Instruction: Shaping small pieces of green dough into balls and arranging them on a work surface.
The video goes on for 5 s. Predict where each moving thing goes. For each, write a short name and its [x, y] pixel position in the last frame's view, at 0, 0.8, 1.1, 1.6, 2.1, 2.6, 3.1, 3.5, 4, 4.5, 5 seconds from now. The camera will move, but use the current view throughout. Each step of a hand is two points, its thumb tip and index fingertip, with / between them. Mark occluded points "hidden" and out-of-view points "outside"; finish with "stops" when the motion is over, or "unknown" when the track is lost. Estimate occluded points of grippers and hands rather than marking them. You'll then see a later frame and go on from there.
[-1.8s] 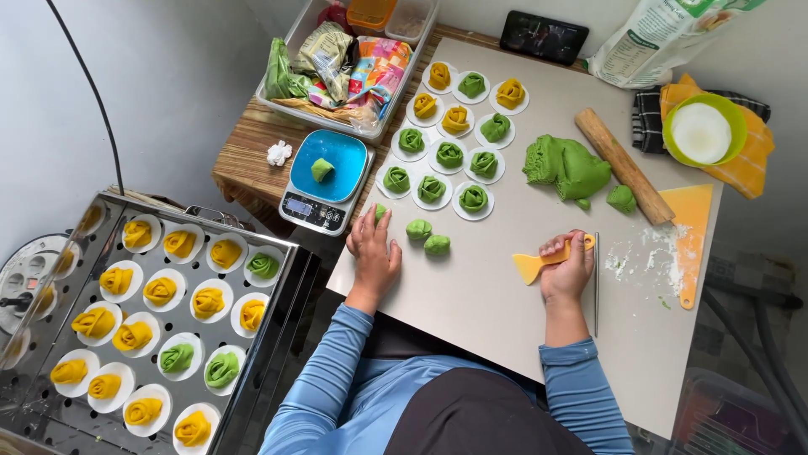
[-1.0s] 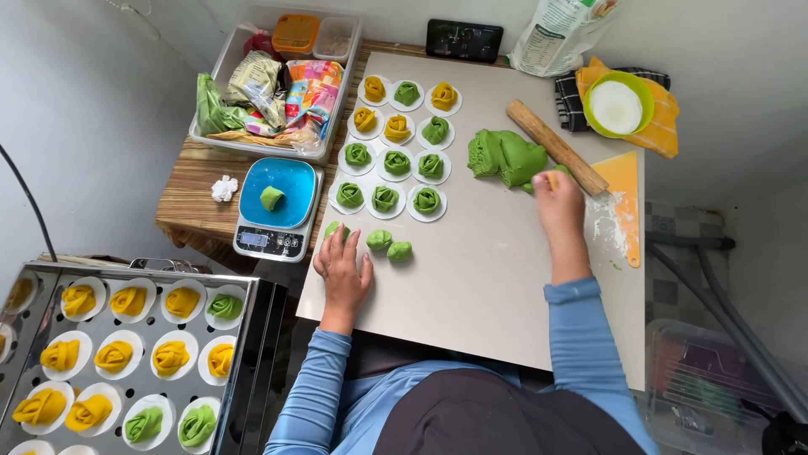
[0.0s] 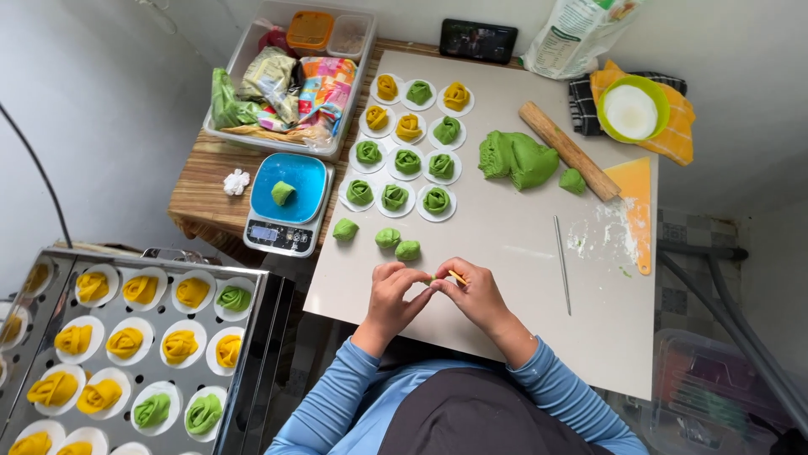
small orange plastic scraper: [457, 277] [486, 279] [494, 286] [529, 258] [523, 255] [521, 253] [521, 254] [556, 178] [536, 175] [515, 211] [476, 254]
small green dough scrap: hidden hidden hidden hidden hidden hidden hidden hidden [522, 185] [500, 222] [460, 273]
left hand: [434, 289]/[431, 278] [358, 225]/[357, 216] [390, 250]/[393, 240] [393, 253]/[397, 244] [394, 253]/[398, 246] [394, 253]/[398, 247] [394, 253]/[398, 248] [395, 253]/[398, 248] [395, 252]/[399, 246] [410, 269]/[416, 260] [455, 279]/[454, 273]
right hand: [434, 282]/[437, 278] [456, 275]/[462, 274] [482, 275]/[477, 273] [519, 252]/[521, 243] [511, 249]/[519, 237] [502, 250]/[514, 236] [504, 251]/[514, 237] [538, 183]/[547, 179] [525, 179]/[533, 178] [505, 214]/[515, 219] [464, 263]/[467, 258]

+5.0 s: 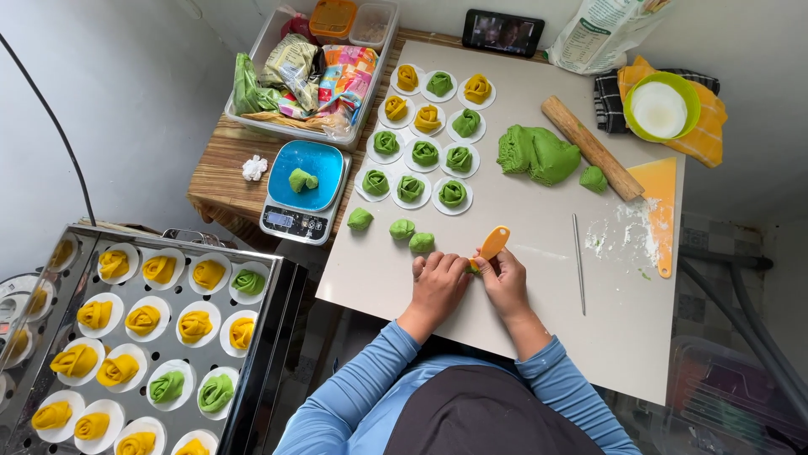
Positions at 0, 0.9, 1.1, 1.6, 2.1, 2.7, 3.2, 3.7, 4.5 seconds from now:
small orange plastic scraper: [489, 248] [496, 247] [497, 246] [494, 246] [494, 245] [496, 246] [502, 246] [502, 244] [550, 222]
green dough ball: [302, 179] [302, 179] [302, 179] [302, 179] [302, 179] [309, 177] [344, 180] [450, 259] [466, 259]
left hand: [466, 273]/[466, 267] [318, 182]/[314, 176] [318, 180]/[311, 175] [370, 204]/[358, 185] [415, 223]/[409, 204] [314, 181]/[296, 166] [342, 184]/[336, 167] [447, 229]/[455, 241] [467, 241]/[473, 245]
right hand: [477, 257]/[479, 252] [485, 254]/[486, 248] [485, 254]/[486, 249] [484, 254]/[484, 247] [483, 254]/[485, 248] [485, 253]/[487, 247] [490, 253]/[491, 247] [490, 252]/[491, 246] [536, 229]/[582, 215]

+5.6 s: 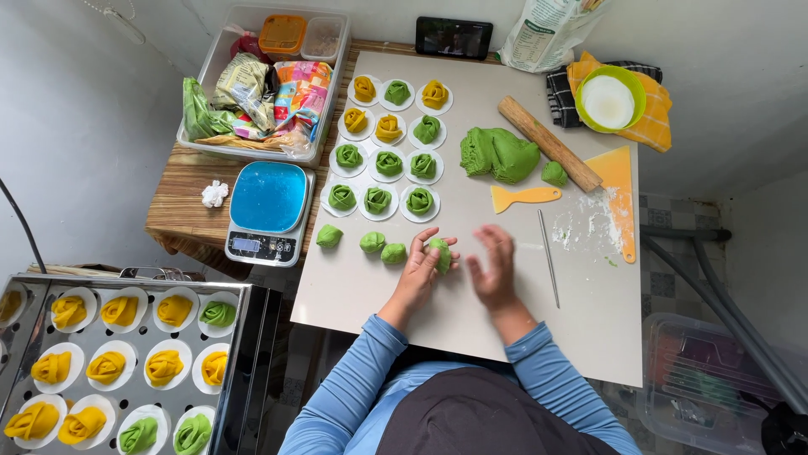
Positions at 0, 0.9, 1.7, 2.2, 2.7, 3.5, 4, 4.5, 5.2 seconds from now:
green dough ball: [439, 254] [490, 263] [500, 261] [445, 263] [437, 265] [424, 269] stops
left hand: [437, 248]/[436, 229] [412, 255]/[441, 233] [423, 255]/[448, 240] [454, 275]/[453, 258] [437, 270]/[439, 273] [446, 258]/[437, 259] [456, 266]/[441, 267] [444, 256]/[440, 254] [445, 264]/[437, 262]
right hand: [468, 259]/[476, 232] [482, 247]/[477, 260] [506, 242]/[490, 255] [459, 268]/[457, 238] [456, 267]/[450, 257] [479, 247]/[463, 238] [468, 244]/[463, 239] stops

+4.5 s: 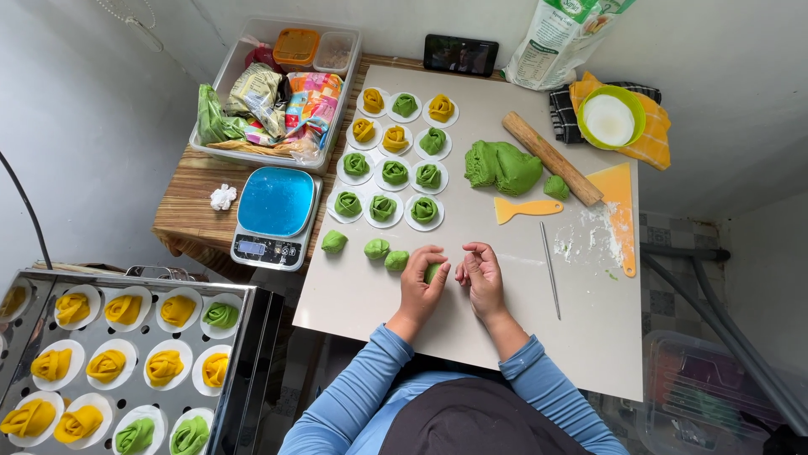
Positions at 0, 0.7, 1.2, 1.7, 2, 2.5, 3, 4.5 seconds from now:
green dough ball: [432, 272] [433, 277] [431, 277] [429, 278] [428, 274] [430, 277] hidden [438, 255]
left hand: [447, 262]/[443, 260] [448, 270]/[440, 268] [447, 266]/[443, 265] [449, 266]/[439, 271] [437, 267]/[427, 252] [437, 273]/[438, 265] [452, 273]/[450, 290] [441, 260]/[437, 239]

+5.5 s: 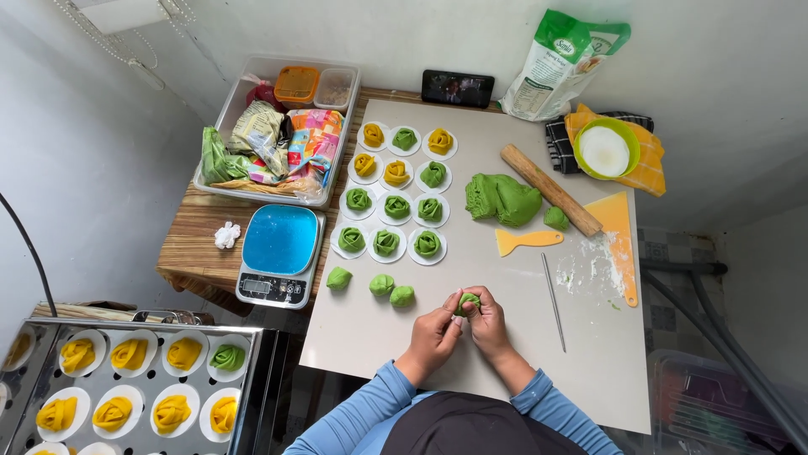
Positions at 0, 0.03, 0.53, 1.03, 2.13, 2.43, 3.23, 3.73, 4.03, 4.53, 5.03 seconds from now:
green dough ball: [467, 302] [467, 302] [466, 308] [467, 310] [458, 314] [468, 311] [464, 325] [451, 316] [455, 319] [438, 307] [438, 310]
left hand: [456, 319]/[459, 292] [455, 318]/[459, 291] [466, 316]/[467, 290] [471, 333]/[465, 291] [452, 328]/[459, 293] [462, 331]/[466, 297] [459, 321]/[466, 316] [463, 324]/[456, 304] [447, 313]/[459, 315] [446, 304]/[443, 295] [440, 304]/[449, 302]
right hand: [467, 303]/[462, 292] [468, 301]/[463, 293] [461, 311]/[458, 304] [471, 299]/[462, 299] [450, 324]/[449, 313] [464, 307]/[464, 317] [456, 322]/[458, 338] [456, 319]/[463, 340] [449, 325]/[463, 339] [462, 315]/[456, 332] [462, 314]/[454, 329]

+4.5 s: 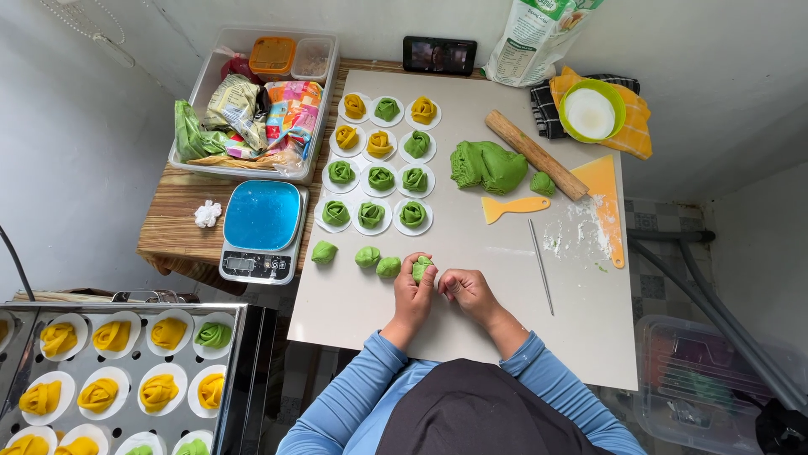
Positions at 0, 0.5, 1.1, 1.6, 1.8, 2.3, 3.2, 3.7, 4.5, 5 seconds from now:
green dough ball: [422, 269] [422, 272] [421, 286] [429, 272] [422, 275] [424, 281] [424, 281] [425, 285] [438, 269] [353, 274]
left hand: [429, 265]/[427, 257] [423, 265]/[433, 263] [440, 269]/[436, 295] [437, 266]/[434, 259] [439, 265]/[435, 265] [445, 268]/[447, 277] [440, 271]/[435, 266] [444, 271]/[450, 276] [440, 272]/[438, 257] [362, 278]/[359, 267]

